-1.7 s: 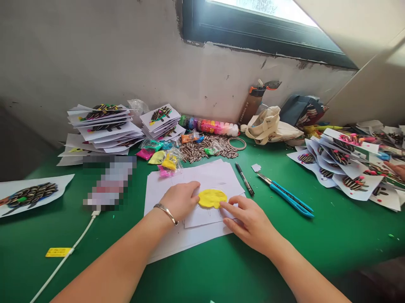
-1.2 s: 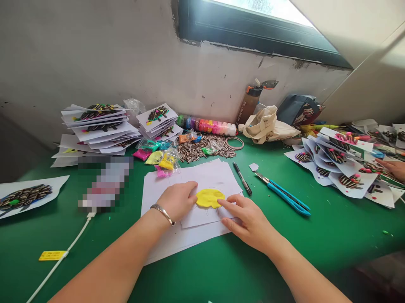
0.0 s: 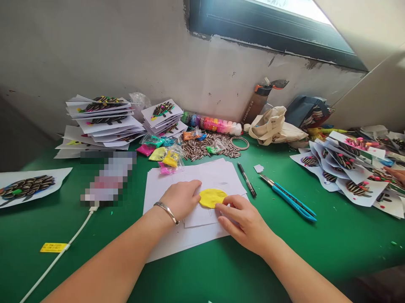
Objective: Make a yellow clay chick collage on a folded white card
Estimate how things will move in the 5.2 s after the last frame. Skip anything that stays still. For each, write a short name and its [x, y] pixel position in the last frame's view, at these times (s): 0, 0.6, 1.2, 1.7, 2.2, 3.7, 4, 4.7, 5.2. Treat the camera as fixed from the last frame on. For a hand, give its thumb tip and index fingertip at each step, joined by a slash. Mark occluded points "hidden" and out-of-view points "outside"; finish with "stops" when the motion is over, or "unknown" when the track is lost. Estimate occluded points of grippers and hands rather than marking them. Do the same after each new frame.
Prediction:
right hand: [223, 218]/[216, 213] [215, 224]/[206, 208] [211, 229]/[202, 207] [205, 226]/[198, 204] [204, 219]/[199, 196] [211, 208]/[210, 192] [212, 204]/[210, 194] [214, 203]/[212, 191] [216, 199]/[213, 190]

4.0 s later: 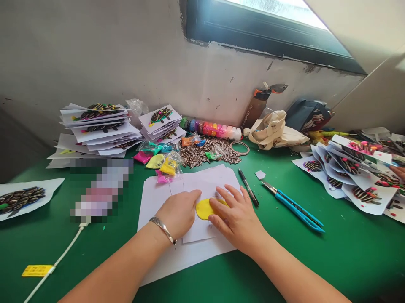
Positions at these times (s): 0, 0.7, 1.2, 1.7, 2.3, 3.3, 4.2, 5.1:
right hand: [212, 216]/[210, 204] [214, 215]/[212, 201] [216, 211]/[213, 200] [216, 210]/[213, 193] [211, 216]/[208, 200] [224, 223]/[218, 201] [222, 215]/[217, 198] [226, 214]/[221, 199]

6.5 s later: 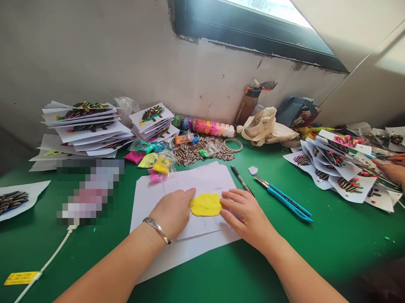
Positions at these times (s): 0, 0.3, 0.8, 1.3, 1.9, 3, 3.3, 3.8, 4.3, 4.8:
left hand: [187, 201]/[194, 193] [187, 201]/[194, 192] [187, 201]/[194, 192] [187, 201]/[194, 193] [201, 212]/[196, 194] stops
right hand: [224, 210]/[218, 205] [225, 209]/[219, 207] [219, 213]/[216, 194] [218, 212]/[214, 195] [210, 229]/[203, 207] [216, 214]/[210, 196] [216, 212]/[210, 196] [216, 208]/[211, 191] [212, 212]/[209, 193] [213, 211]/[212, 191]

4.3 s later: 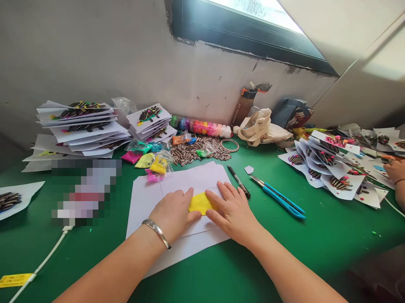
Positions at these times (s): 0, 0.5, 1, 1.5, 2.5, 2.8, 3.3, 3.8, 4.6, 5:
left hand: [198, 211]/[194, 192] [199, 211]/[194, 193] [197, 211]/[194, 192] [198, 212]/[194, 191] [198, 211]/[194, 192] [197, 211]/[194, 192] [198, 211]/[194, 192] [201, 215]/[194, 193] [187, 215]/[189, 208] [185, 214]/[187, 209]
right hand: [209, 210]/[207, 192] [211, 210]/[210, 191] [215, 207]/[211, 191] [214, 207]/[211, 192] [212, 211]/[208, 193] [209, 214]/[206, 194] [207, 217]/[205, 194] [202, 226]/[198, 202] [193, 231]/[189, 202] [193, 225]/[190, 198]

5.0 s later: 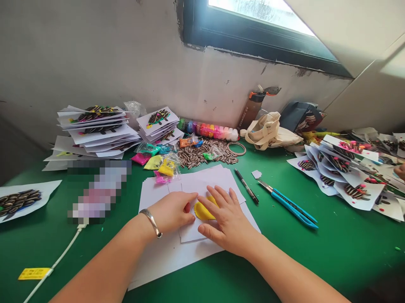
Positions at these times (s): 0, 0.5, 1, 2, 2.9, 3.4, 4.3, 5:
right hand: [200, 228]/[198, 201] [201, 227]/[198, 201] [203, 223]/[202, 200] [211, 214]/[210, 197] [223, 214]/[218, 197] [226, 218]/[219, 199] [230, 230]/[221, 210] [229, 226]/[223, 202]

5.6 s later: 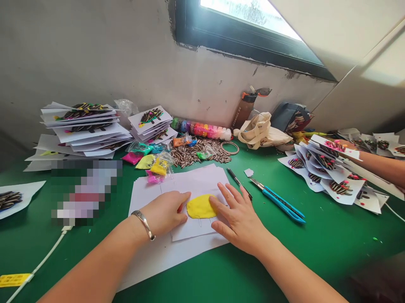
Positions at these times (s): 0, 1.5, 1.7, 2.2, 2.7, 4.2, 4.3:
left hand: [185, 216]/[190, 206] [183, 218]/[182, 212] stops
right hand: [214, 223]/[210, 199] [198, 240]/[193, 214] [197, 242]/[190, 217] [195, 243]/[188, 215] [192, 241]/[187, 210] [193, 230]/[192, 201] [193, 230]/[192, 202]

